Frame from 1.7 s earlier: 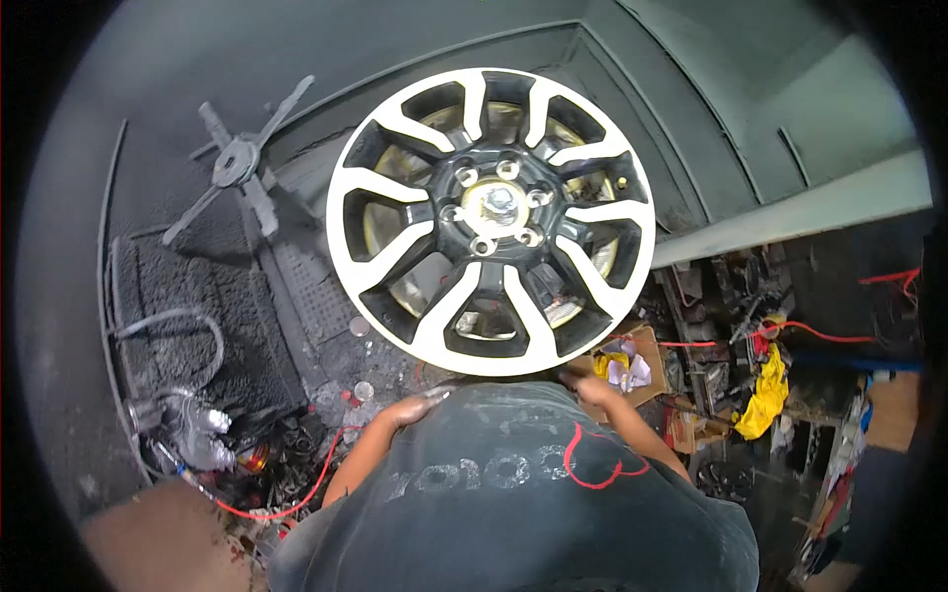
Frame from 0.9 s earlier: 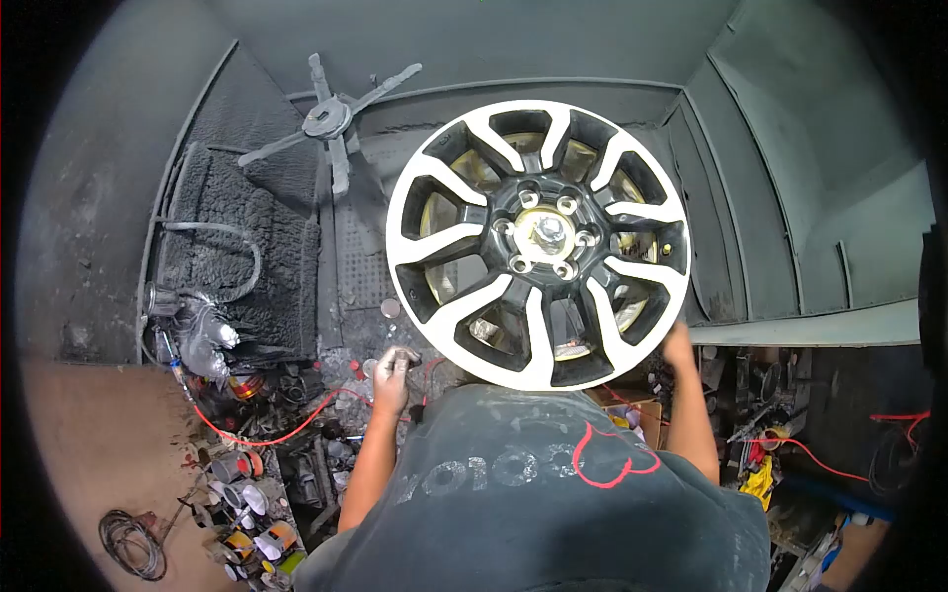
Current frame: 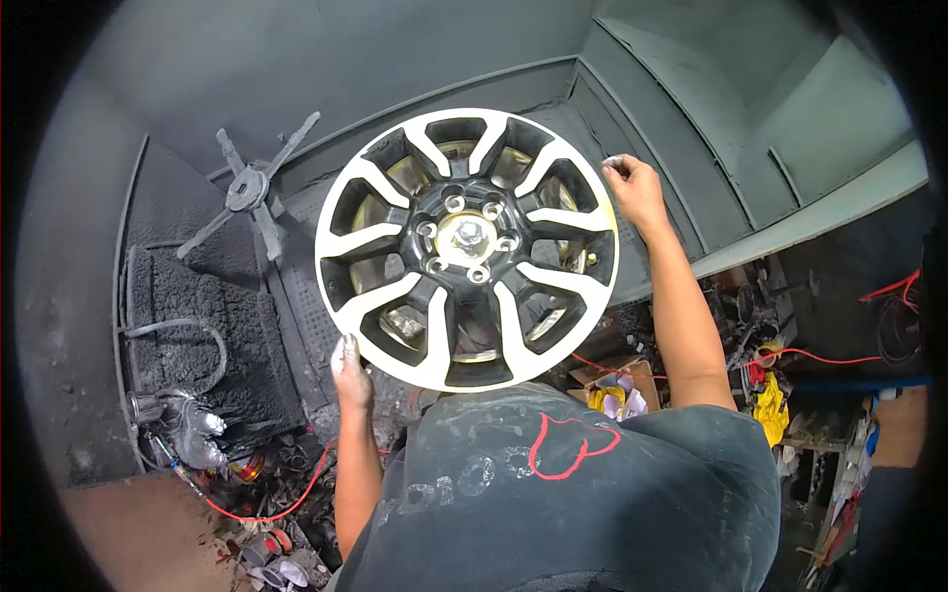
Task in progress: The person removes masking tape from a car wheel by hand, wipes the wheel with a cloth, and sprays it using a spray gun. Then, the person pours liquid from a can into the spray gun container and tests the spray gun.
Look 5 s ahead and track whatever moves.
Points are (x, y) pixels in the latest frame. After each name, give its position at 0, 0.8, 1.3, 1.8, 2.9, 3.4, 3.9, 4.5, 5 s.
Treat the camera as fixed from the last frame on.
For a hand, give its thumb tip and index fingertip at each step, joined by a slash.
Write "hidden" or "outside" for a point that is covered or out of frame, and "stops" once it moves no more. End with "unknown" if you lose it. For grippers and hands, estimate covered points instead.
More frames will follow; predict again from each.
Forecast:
black and silver car wheel: (468, 247) (470, 245) (486, 242) (477, 240) (483, 241) (489, 241) (490, 239) (491, 238) (519, 238)
bunch of yellow masking tape strips: hidden hidden hidden hidden hidden (599, 316) (624, 259) (639, 221) (614, 206)
left hand: (346, 335)/(364, 328) (310, 245)/(320, 257) (421, 330)/(418, 344) (458, 343)/(443, 346) (459, 339)/(444, 342) (463, 333)/(450, 338) (461, 333)/(448, 338) (453, 328)/(439, 335) (527, 315)/(526, 254)
right hand: (608, 170)/(610, 166) (621, 212)/(619, 208) (626, 288)/(623, 277) (608, 319)/(608, 312) (606, 323)/(608, 313) (612, 323)/(608, 312) (646, 244)/(641, 247) (669, 215)/(665, 216) (593, 286)/(602, 279)

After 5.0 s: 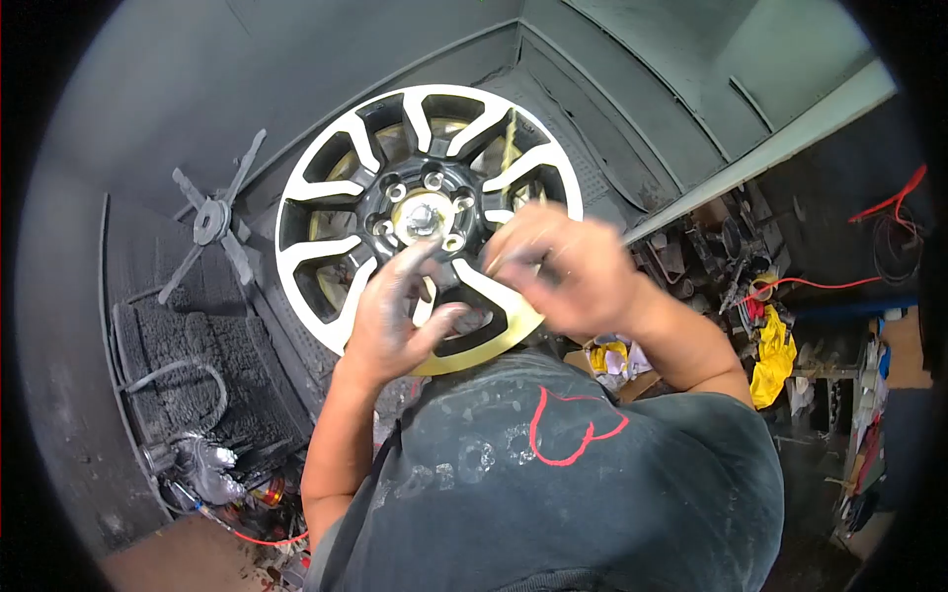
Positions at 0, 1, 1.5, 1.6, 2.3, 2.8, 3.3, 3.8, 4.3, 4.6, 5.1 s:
black and silver car wheel: (428, 226) (412, 231) (409, 235) (409, 234) (408, 242) (408, 242) (408, 242) (417, 234) (404, 241) (400, 250) (400, 250)
bunch of yellow masking tape strips: (511, 170) (415, 362) (233, 446) (236, 453) (294, 414) (415, 254) (417, 260) (202, 326) (232, 428) (234, 389) (393, 241)
left hand: (456, 306)/(437, 243) (396, 421)/(392, 416) (214, 513)/(221, 479) (219, 507)/(227, 471) (302, 406)/(294, 391) (449, 266)/(440, 223) (465, 250)/(458, 231) (196, 336)/(192, 333) (243, 432)/(228, 418) (251, 389)/(231, 382) (440, 236)/(415, 171)
right hand: (505, 269)/(508, 260) (557, 174)/(538, 159) (555, 211)/(545, 198) (552, 210)/(544, 199) (478, 228)/(476, 212) (440, 266)/(429, 252) (455, 292)/(446, 277) (571, 176)/(550, 153) (536, 192)/(530, 184) (483, 203)/(479, 195) (415, 230)/(403, 216)

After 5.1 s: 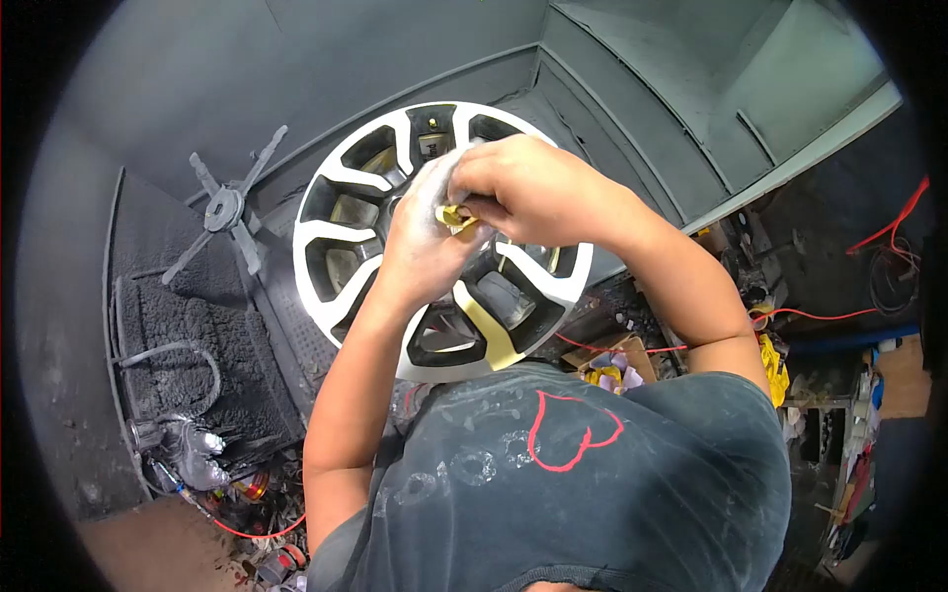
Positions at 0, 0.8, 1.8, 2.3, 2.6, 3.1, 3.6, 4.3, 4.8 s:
bunch of yellow masking tape strips: (453, 218) (241, 280) (347, 260) (399, 316) (310, 351) (253, 478) (269, 467) (309, 404) (231, 474)
left hand: (495, 219)/(481, 158) (232, 288)/(216, 269) (365, 279)/(347, 254) (399, 290)/(375, 264) (304, 359)/(282, 334) (196, 490)/(199, 482) (252, 488)/(214, 449) (285, 414)/(274, 387) (187, 446)/(206, 453)
right hand: (475, 209)/(467, 195) (551, 147)/(531, 132) (451, 179)/(442, 170) (442, 477)/(428, 468) (444, 385)/(407, 385) (555, 137)/(565, 136) (523, 143)/(532, 144) (558, 248)/(547, 230) (586, 306)/(583, 298)

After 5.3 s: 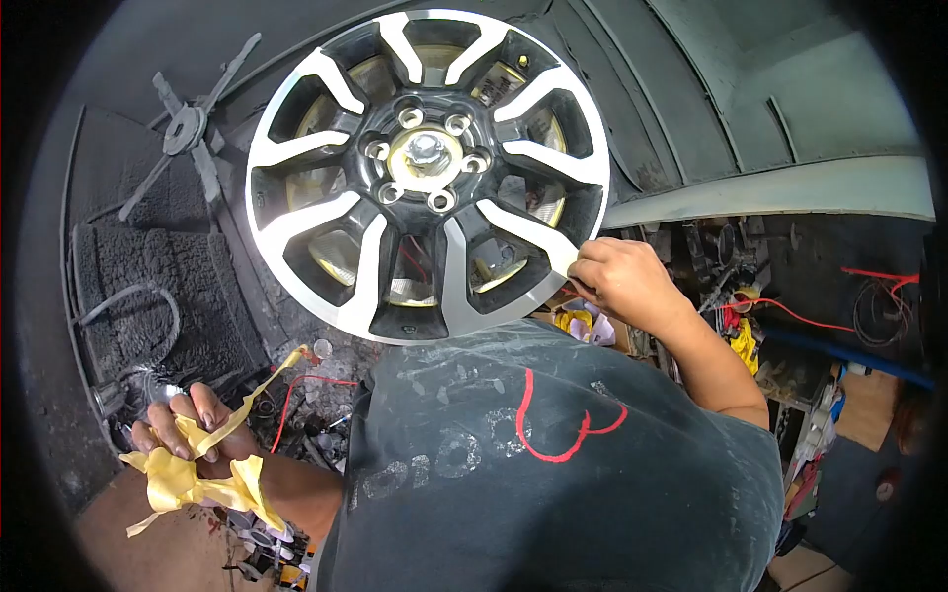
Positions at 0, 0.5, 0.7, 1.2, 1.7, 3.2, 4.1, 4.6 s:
bunch of yellow masking tape strips: (195, 477) (194, 464) (196, 461) (199, 458) (200, 451) (250, 456) (284, 459) (283, 451)
left hand: (166, 473)/(158, 450) (160, 463)/(166, 445) (165, 469)/(170, 450) (170, 465)/(171, 445) (171, 454)/(175, 436) (215, 468)/(206, 431) (272, 473)/(258, 441) (267, 465)/(257, 427)
right hand: (585, 284)/(588, 279) (582, 277)/(586, 270) (587, 280)/(583, 269) (583, 284)/(587, 278) (586, 281)/(589, 277) (562, 217)/(559, 208) (575, 156)/(580, 156) (548, 254)/(553, 249)

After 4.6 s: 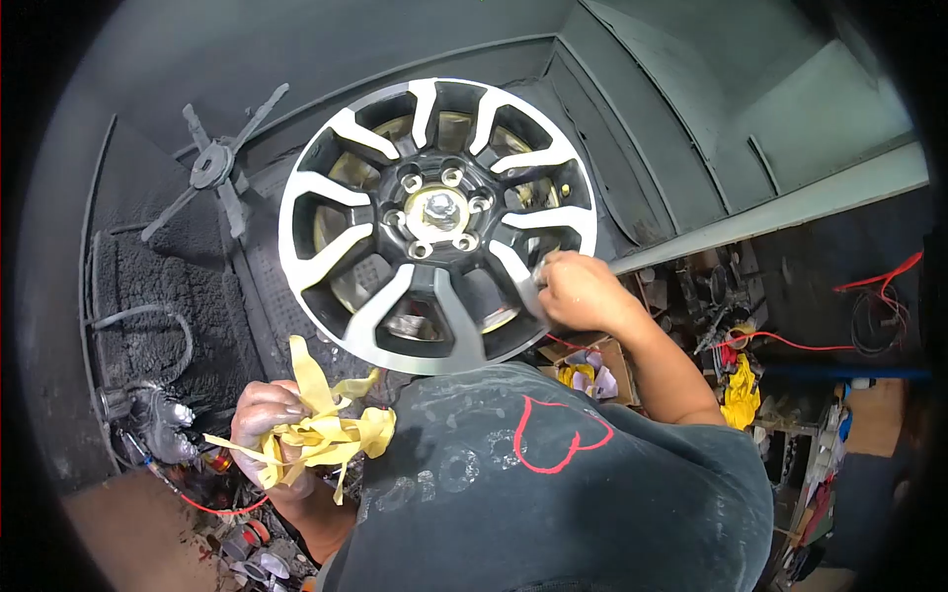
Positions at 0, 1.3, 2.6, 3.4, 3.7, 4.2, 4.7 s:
black and silver car wheel: (438, 225) (451, 213) (454, 211) (452, 211) (450, 211) (450, 211) (445, 220)
bunch of yellow masking tape strips: (318, 434) (186, 449) (193, 445) (206, 454) (245, 451) (456, 412) (364, 445)
left hand: (304, 441)/(294, 413) (146, 420)/(149, 424) (160, 423)/(161, 420) (177, 437)/(175, 431) (235, 450)/(203, 417) (464, 410)/(454, 383) (330, 451)/(339, 421)
right hand: (548, 291)/(553, 288) (577, 320)/(572, 305) (581, 310)/(578, 300) (575, 292)/(576, 280) (576, 268)/(577, 261) (490, 394)/(490, 356) (599, 227)/(582, 214)

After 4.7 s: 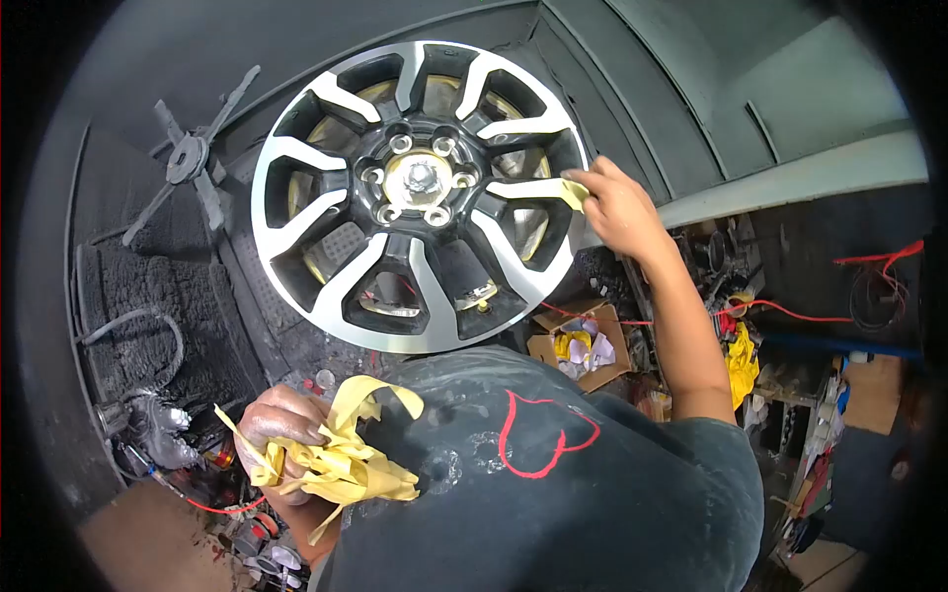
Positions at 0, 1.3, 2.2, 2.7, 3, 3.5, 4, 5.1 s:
black and silver car wheel: (421, 194) (441, 179) (432, 173) (434, 171) (435, 167) (435, 167) (420, 192) (433, 187)
bunch of yellow masking tape strips: (338, 459) (358, 402) (352, 397) (349, 395) (344, 398) (421, 382) (361, 416) (345, 422)
left hand: (301, 471)/(312, 433) (309, 393)/(321, 359) unknown
right hand: (591, 195)/(572, 181) (579, 282)/(577, 271) (575, 271)/(574, 262) (573, 275)/(569, 262) (573, 232)/(575, 219) (469, 295)/(469, 277) (586, 184)/(568, 175) (567, 304)/(564, 287)

